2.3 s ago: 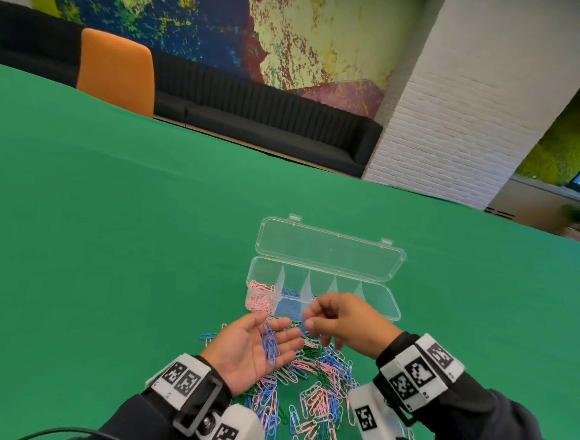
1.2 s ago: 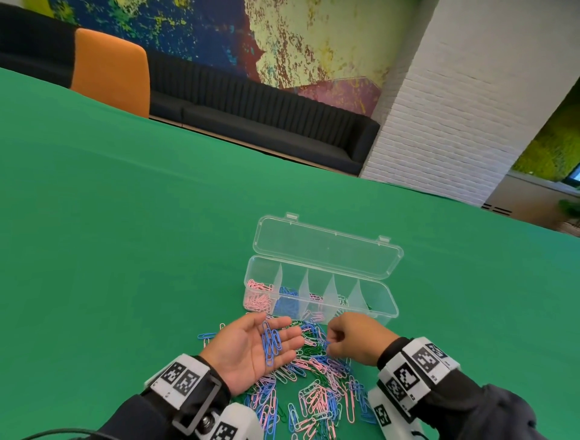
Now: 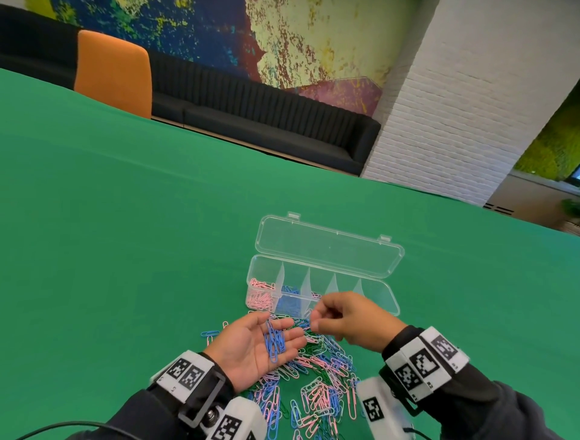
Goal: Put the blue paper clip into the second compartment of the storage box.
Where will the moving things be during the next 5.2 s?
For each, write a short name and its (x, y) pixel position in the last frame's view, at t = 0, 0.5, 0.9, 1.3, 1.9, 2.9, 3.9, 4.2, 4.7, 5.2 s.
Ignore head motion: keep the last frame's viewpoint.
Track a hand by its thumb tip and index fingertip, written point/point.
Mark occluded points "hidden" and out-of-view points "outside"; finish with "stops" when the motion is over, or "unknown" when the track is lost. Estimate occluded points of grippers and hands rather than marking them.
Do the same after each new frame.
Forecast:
bunch of blue paper clips: (275, 342) (274, 339) (274, 339) (274, 339) (275, 338) (263, 341) (263, 341) (265, 342) (272, 342) (273, 346)
right hand: (311, 324)/(315, 325) (324, 355)/(330, 352) (324, 349)/(326, 349) (324, 357)/(329, 353) (309, 321)/(311, 319) (334, 332)/(336, 338) (322, 342)/(331, 345) (317, 320)/(329, 328) (348, 362)/(357, 357) (312, 311)/(317, 313)

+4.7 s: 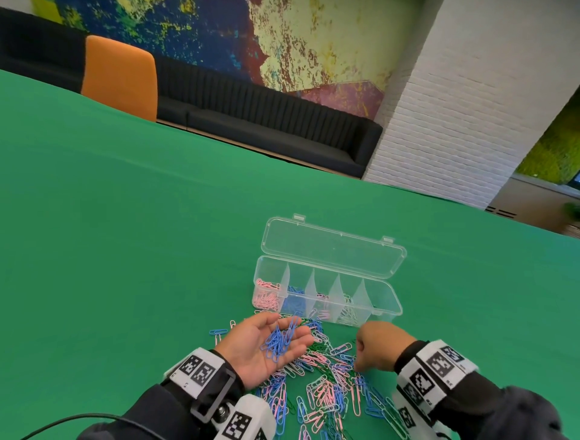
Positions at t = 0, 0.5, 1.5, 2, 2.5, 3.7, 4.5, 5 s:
bunch of blue paper clips: (278, 341) (279, 345) (300, 259) hidden hidden hidden hidden hidden
left hand: (280, 315)/(303, 321) (281, 316)/(303, 325) (301, 245)/(312, 251) (300, 250)/(315, 247) (274, 272)/(288, 273) (281, 299)/(298, 307) (276, 296)/(289, 298) (271, 292)/(289, 298)
right hand: (352, 361)/(361, 357) (318, 311)/(323, 312) (344, 319)/(344, 323) (352, 326)/(348, 325) (326, 322)/(318, 320) (316, 306)/(314, 304) (309, 332)/(319, 332) (311, 314)/(315, 317)

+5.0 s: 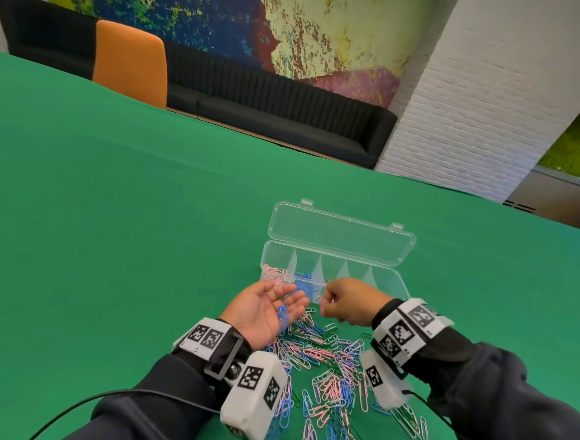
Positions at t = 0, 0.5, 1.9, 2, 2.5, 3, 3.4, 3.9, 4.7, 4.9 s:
bunch of blue paper clips: (284, 316) (278, 314) (241, 277) (241, 277) (243, 303) (224, 291) (210, 282) (233, 304) (212, 293) (197, 290)
left hand: (278, 283)/(297, 289) (278, 285)/(292, 288) (239, 259)/(249, 255) (238, 258)/(248, 254) (243, 278)/(260, 279) (205, 255)/(201, 264) (212, 267)/(216, 270) (227, 274)/(244, 279) (201, 266)/(219, 270) (206, 268)/(205, 274)
right hand: (319, 306)/(323, 309) (322, 328)/(331, 329) (289, 349)/(289, 337) (291, 349)/(293, 343) (299, 313)/(298, 315) (256, 311)/(253, 308) (268, 315)/(268, 317) (258, 283)/(260, 288) (237, 282)/(240, 286) (239, 278)/(239, 280)

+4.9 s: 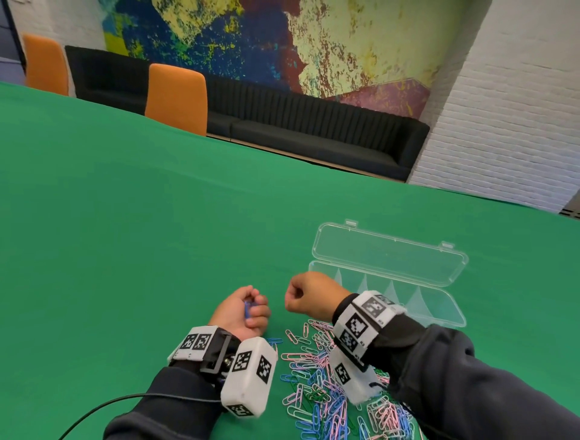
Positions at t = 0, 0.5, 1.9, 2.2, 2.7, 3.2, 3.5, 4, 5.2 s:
bunch of blue paper clips: (247, 309) (251, 308) (264, 320) (270, 319) (269, 321) (280, 328) (285, 330) (288, 334) (278, 325)
left hand: (255, 288)/(255, 294) (244, 283)/(261, 283) (266, 294)/(278, 299) (282, 300)/(278, 309) (277, 299)/(278, 307) (282, 301)/(296, 309) (286, 302)/(301, 310) (291, 304)/(307, 313) (284, 301)/(291, 306)
right hand: (287, 299)/(287, 300) (283, 310)/(288, 314) (296, 323)/(299, 326) (317, 341)/(315, 343) (321, 350)/(323, 346) (333, 334)/(330, 343) (333, 360)/(329, 352) (325, 325)/(334, 329) (310, 314)/(311, 312)

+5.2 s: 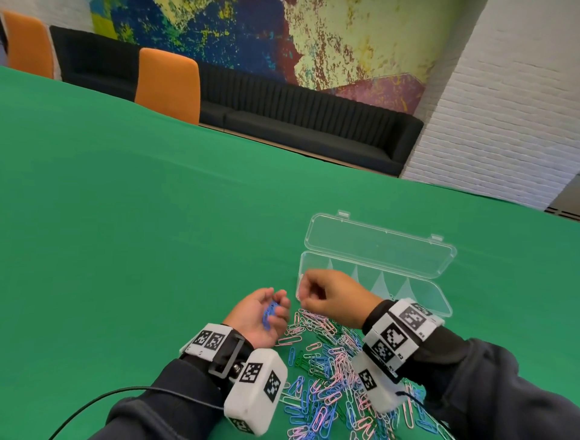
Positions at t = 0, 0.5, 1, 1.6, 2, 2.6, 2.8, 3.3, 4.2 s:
bunch of blue paper clips: (269, 314) (258, 305) (260, 305) (292, 318) hidden hidden hidden hidden hidden
left hand: (275, 290)/(282, 296) (256, 280)/(270, 284) (270, 282)/(266, 292) (292, 289)/(311, 298) (334, 247)/(340, 266) (339, 236)/(355, 246) (350, 232)/(365, 242) outside/(323, 388) (349, 338)/(359, 337)
right hand: (301, 303)/(302, 300) (299, 329)/(301, 336) (296, 386)/(291, 375) (342, 279)/(342, 270) (437, 301)/(428, 297) (450, 313)/(437, 308) (437, 314)/(428, 312) (397, 324)/(395, 327) (408, 319)/(404, 320)

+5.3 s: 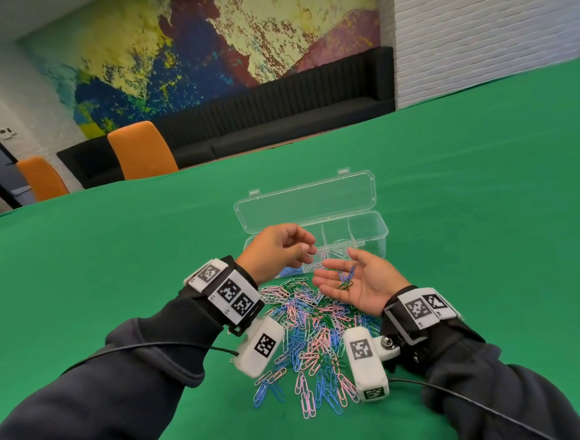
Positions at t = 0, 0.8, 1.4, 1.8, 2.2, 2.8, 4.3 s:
left hand: (305, 246)/(313, 244) (271, 307)/(273, 299) (289, 290)/(287, 292) (305, 258)/(307, 256) (281, 316)/(281, 305) (276, 302)/(277, 301) (282, 285)/(280, 288)
right hand: (343, 250)/(322, 266) (341, 256)/(331, 255) (341, 258)/(328, 257) (344, 252)/(326, 264) (338, 272)/(326, 257) (338, 277)/(323, 260) (339, 256)/(322, 269)

